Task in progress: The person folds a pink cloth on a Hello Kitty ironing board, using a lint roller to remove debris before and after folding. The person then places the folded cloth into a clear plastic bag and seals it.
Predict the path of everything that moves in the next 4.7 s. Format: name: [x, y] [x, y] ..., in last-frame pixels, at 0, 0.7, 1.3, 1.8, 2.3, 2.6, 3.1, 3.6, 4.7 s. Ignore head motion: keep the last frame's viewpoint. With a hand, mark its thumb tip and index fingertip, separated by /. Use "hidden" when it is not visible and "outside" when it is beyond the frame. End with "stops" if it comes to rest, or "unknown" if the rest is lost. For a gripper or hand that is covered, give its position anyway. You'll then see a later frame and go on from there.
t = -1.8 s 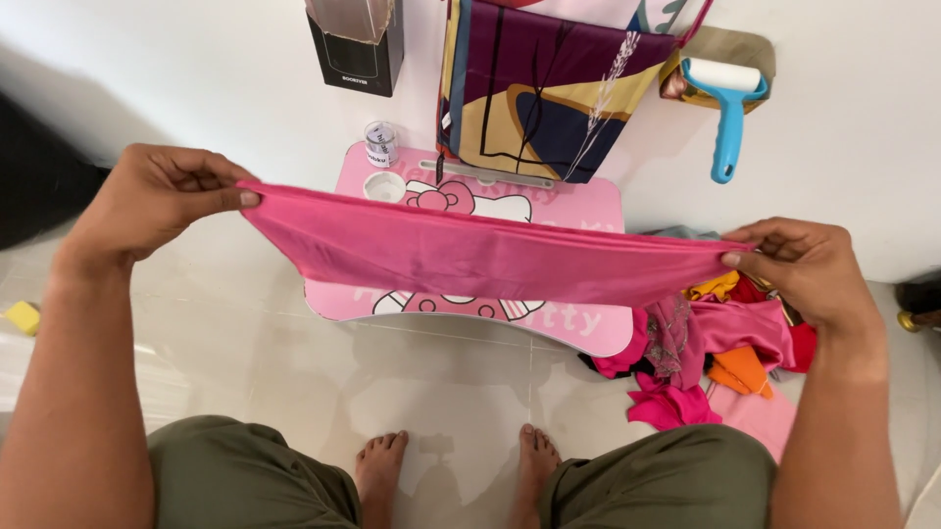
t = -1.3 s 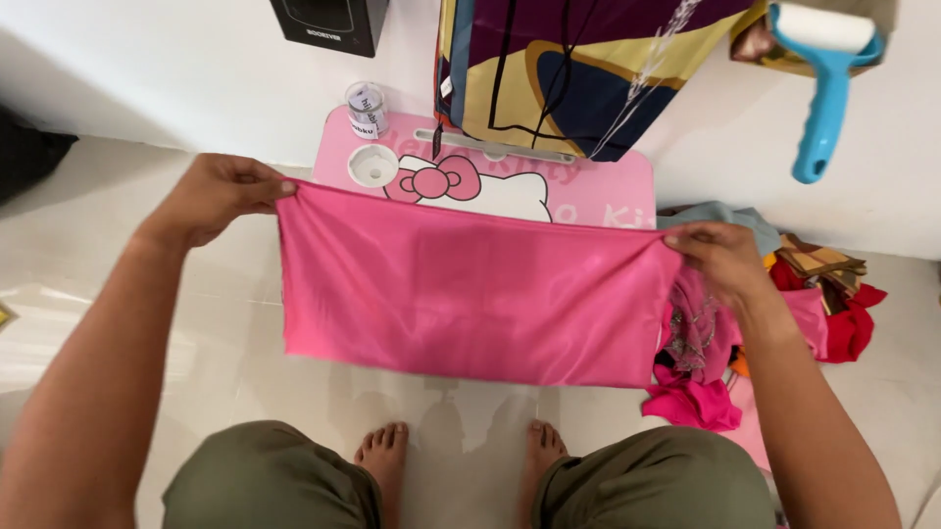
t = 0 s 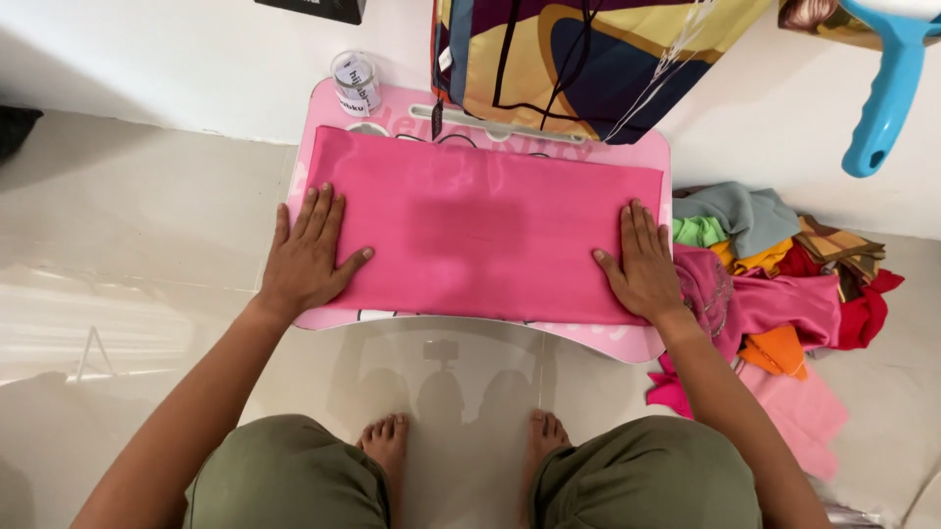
blue lint roller: [900, 44] [900, 44] [939, 32] [374, 297] [608, 304] [546, 300] [324, 193] [370, 282] [456, 185]
left hand: [373, 249]/[342, 199] [349, 262]/[322, 205] [336, 269]/[317, 217] [320, 331]/[312, 299] [320, 336]/[313, 307] [320, 338]/[311, 308] [318, 339]/[307, 312] [330, 336]/[318, 307] [333, 327]/[318, 299]
right hand: [594, 251]/[620, 210] [691, 240]/[705, 214] [877, 102]/outside [397, 315]/[386, 288] [639, 323]/[628, 294] [569, 342]/[563, 303] [325, 220]/[328, 194] [373, 313]/[385, 286] [455, 204]/[463, 185]

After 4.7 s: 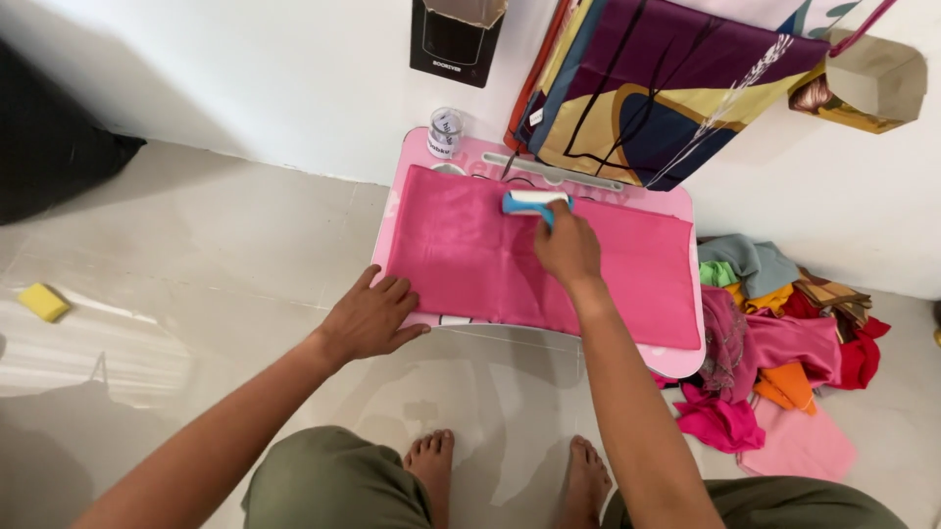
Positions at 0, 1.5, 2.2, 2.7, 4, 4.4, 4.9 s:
blue lint roller: [541, 210] [576, 248] [690, 319] [634, 211] [582, 290] [703, 331] outside
left hand: [425, 327]/[409, 304] [511, 363]/[509, 319] [548, 357]/[554, 316] [547, 379]/[554, 333] [478, 302]/[472, 271] [483, 301]/[477, 262] [482, 298]/[479, 255]
right hand: [541, 225]/[545, 211] [602, 267]/[593, 244] [702, 348]/[700, 320] [640, 231]/[644, 217] [606, 298]/[593, 280] [733, 355]/[721, 328] [926, 172]/outside

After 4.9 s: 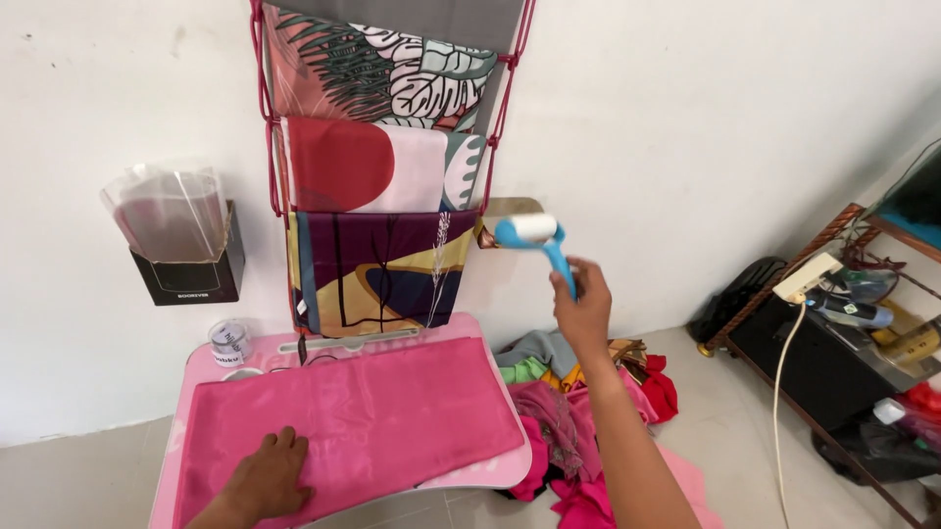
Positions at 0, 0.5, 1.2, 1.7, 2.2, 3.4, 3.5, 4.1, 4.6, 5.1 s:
pink satin cloth: [350, 431] [350, 431] [350, 431] [350, 431] [355, 430] [365, 433] [357, 440] [380, 447] [368, 431] [367, 428]
left hand: [314, 493]/[302, 446] [314, 500]/[301, 458] [494, 474]/[486, 449] [495, 441]/[490, 437] [488, 406]/[485, 412] [300, 488]/[312, 495] [276, 491]/[287, 497] [290, 415]/[288, 415] [296, 378]/[295, 375] [299, 377]/[299, 369]
right hand: [556, 273]/[563, 262] [532, 262]/[547, 252] [540, 426]/[538, 423] [550, 423]/[538, 429] [491, 400]/[493, 337] [355, 357]/[360, 345] [337, 368]/[340, 358] [406, 380]/[409, 374] [400, 372]/[402, 335] [404, 370]/[402, 353]

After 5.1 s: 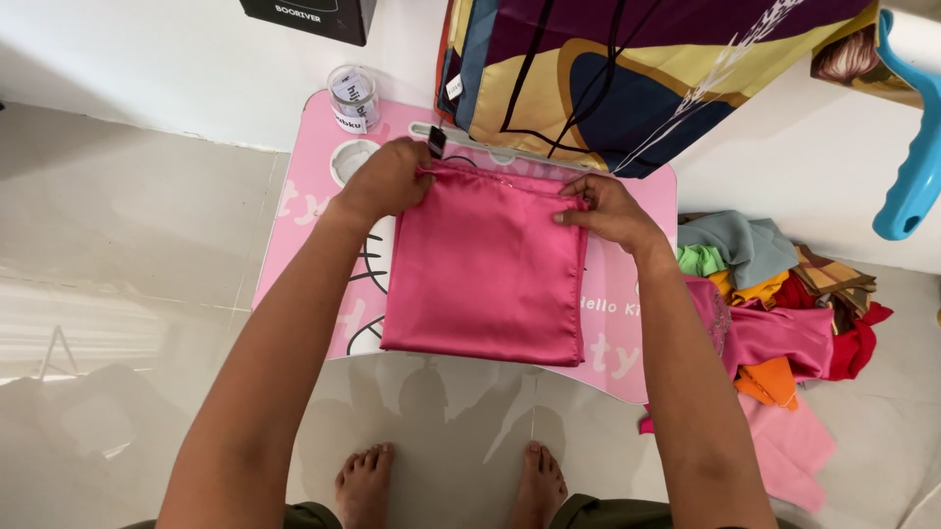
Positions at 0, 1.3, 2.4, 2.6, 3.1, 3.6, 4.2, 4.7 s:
blue lint roller: [923, 110] [923, 110] [923, 110] [923, 110] [923, 110] [923, 110] outside [415, 316]
left hand: [426, 178]/[428, 166] [417, 224]/[390, 180] [471, 252]/[443, 202] [465, 243]/[439, 198] [439, 303]/[426, 242] [441, 304]/[424, 242] [444, 431]/[443, 355] [435, 433]/[440, 380]
right hand: [555, 220]/[560, 194] [561, 209]/[591, 179] [519, 242]/[541, 203] [519, 235]/[540, 196] [521, 287]/[548, 239] [809, 282]/[779, 288] outside [433, 357]/[431, 316]

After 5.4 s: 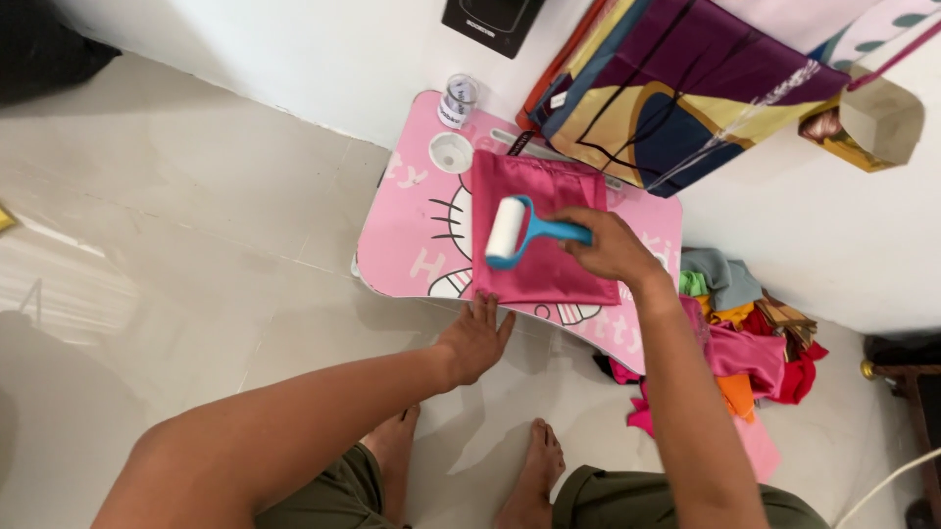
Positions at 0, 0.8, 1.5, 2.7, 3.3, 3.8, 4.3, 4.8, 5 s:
blue lint roller: [529, 231] [610, 295] [558, 276] [499, 173] [502, 213] [543, 258] [649, 297] [596, 188] [601, 213]
left hand: [465, 362]/[510, 316] [485, 345]/[517, 307] [483, 335]/[504, 299] [487, 342]/[516, 313] [476, 352]/[515, 317] [481, 355]/[491, 321] [487, 348]/[504, 305] [483, 347]/[501, 305] [481, 343]/[502, 305]
right hand: [560, 247]/[545, 222] [622, 319]/[622, 295] [567, 306]/[568, 280] [507, 193]/[508, 176] [509, 236]/[510, 219] [576, 272]/[558, 252] [670, 325]/[669, 294] [606, 209]/[611, 191] [605, 237]/[609, 218]

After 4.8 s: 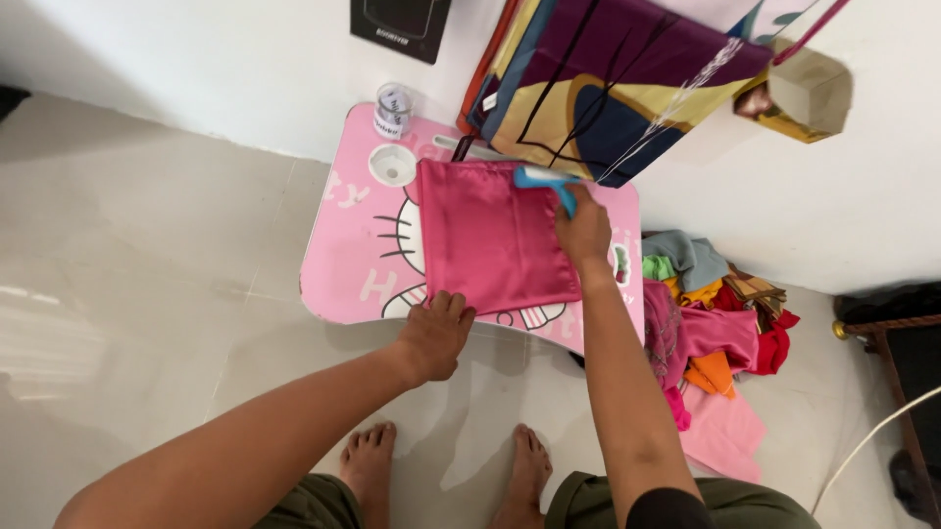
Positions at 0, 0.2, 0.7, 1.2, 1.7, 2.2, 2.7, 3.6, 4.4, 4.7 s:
pink satin cloth: [498, 237] [498, 237] [498, 237] [498, 237] [498, 237] [498, 237] [498, 237] [486, 275] [485, 272] [489, 245]
blue lint roller: [550, 184] [555, 210] [501, 189] [475, 274] [451, 182] [791, 193] [808, 131] [805, 141] stops
left hand: [450, 362]/[465, 315] [447, 358]/[466, 315] [447, 360]/[466, 315] [443, 381]/[468, 333] [455, 358]/[457, 335] [448, 310]/[463, 292] [435, 314]/[459, 304] [430, 348]/[433, 332] [409, 329]/[434, 305] [435, 247]/[430, 253]
right hand: [561, 205]/[564, 186] [561, 235]/[563, 214] [507, 215]/[511, 194] [481, 305]/[486, 279] [455, 207]/[461, 186] [779, 241]/[808, 225] [798, 163]/[836, 148] [547, 348]/[533, 327] [562, 338]/[555, 324] [575, 236]/[571, 241]

